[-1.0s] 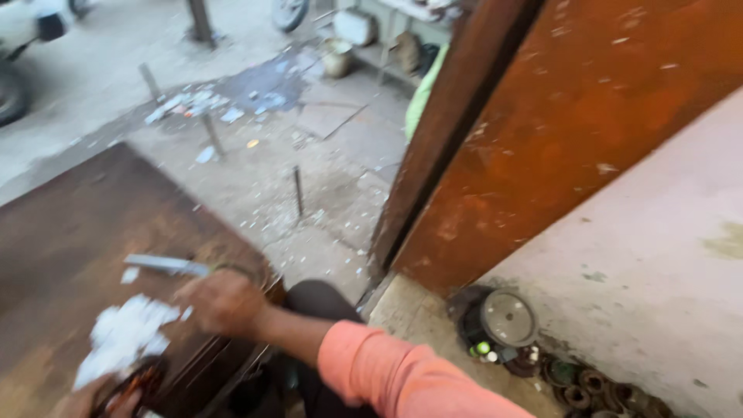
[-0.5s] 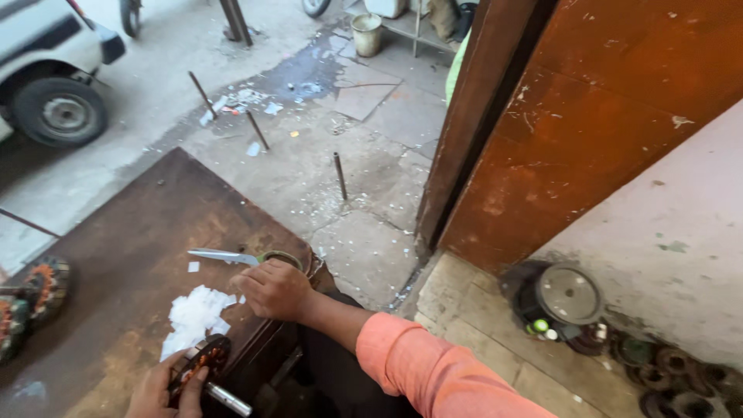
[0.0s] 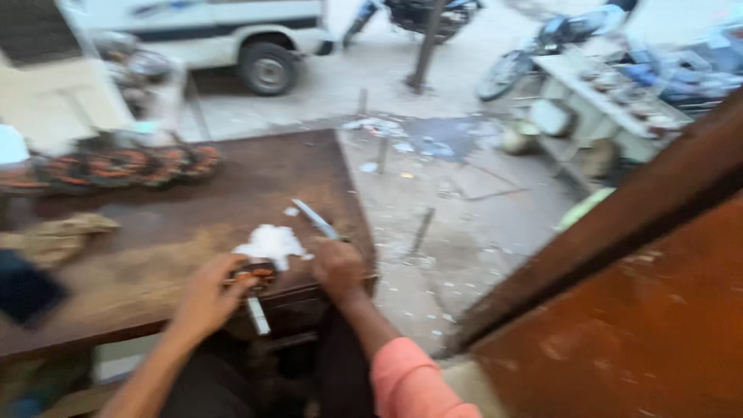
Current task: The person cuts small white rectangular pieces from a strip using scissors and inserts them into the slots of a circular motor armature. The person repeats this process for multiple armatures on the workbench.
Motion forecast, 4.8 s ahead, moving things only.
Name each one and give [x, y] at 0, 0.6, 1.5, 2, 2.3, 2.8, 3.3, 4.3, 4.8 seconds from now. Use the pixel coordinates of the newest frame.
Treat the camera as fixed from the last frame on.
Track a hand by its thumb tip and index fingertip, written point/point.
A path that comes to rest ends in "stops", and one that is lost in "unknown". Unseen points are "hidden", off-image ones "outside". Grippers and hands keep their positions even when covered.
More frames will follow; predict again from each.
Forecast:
copper-wound motor armature with steel shaft: [252, 276] [252, 284] [264, 273] [263, 270] [259, 270] [270, 266] [265, 270] stops
small white insulation piece: hidden hidden [302, 273] [302, 270] [296, 271] [303, 272] [283, 291] [298, 278] [300, 277]
left hand: [248, 284]/[241, 266] [250, 292]/[244, 271] [262, 280]/[259, 262] [265, 277]/[263, 256] [258, 280]/[257, 260] [268, 275]/[265, 257] [263, 274]/[259, 256] [264, 276]/[260, 256] [265, 275]/[266, 253]
right hand: [313, 251]/[313, 250] [311, 252]/[311, 246] [308, 277]/[308, 272] [307, 273]/[307, 269] [303, 275]/[303, 270] [307, 277]/[308, 270] [287, 292]/[289, 288] [302, 283]/[305, 278] [303, 280]/[306, 277]

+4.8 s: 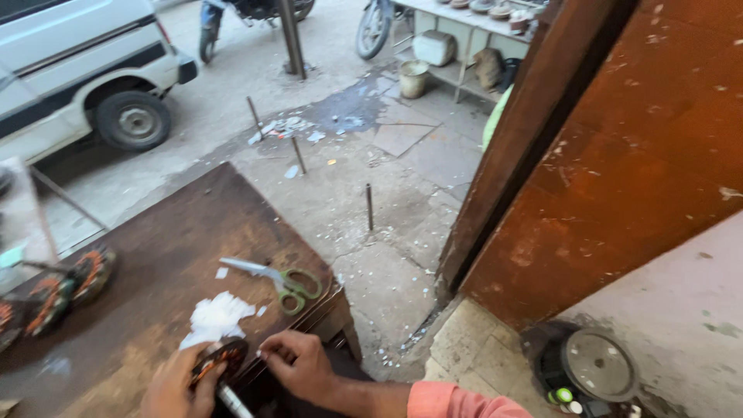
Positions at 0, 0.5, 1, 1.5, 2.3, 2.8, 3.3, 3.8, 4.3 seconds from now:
copper-wound motor armature with steel shaft: [219, 362] [221, 361] [217, 366] [214, 366] [216, 363] [201, 378] [190, 402] stops
small white insulation piece: [259, 352] [262, 349] [264, 350] [260, 350] [263, 349] [243, 366] [219, 386] [205, 397] [203, 402]
left hand: [220, 365]/[211, 342] [221, 373]/[209, 348] [219, 376]/[208, 355] [218, 372]/[205, 352] [217, 373]/[205, 353] [205, 378]/[190, 367] [195, 405]/[175, 378] [198, 405]/[184, 381] [197, 405]/[186, 383]
right hand: [263, 354]/[266, 349] [268, 351]/[268, 345] [267, 351]/[268, 346] [266, 352]/[267, 347] [268, 351]/[270, 347] [264, 350]/[263, 346] [230, 380]/[227, 378] [216, 388]/[212, 388] [214, 389]/[209, 395]

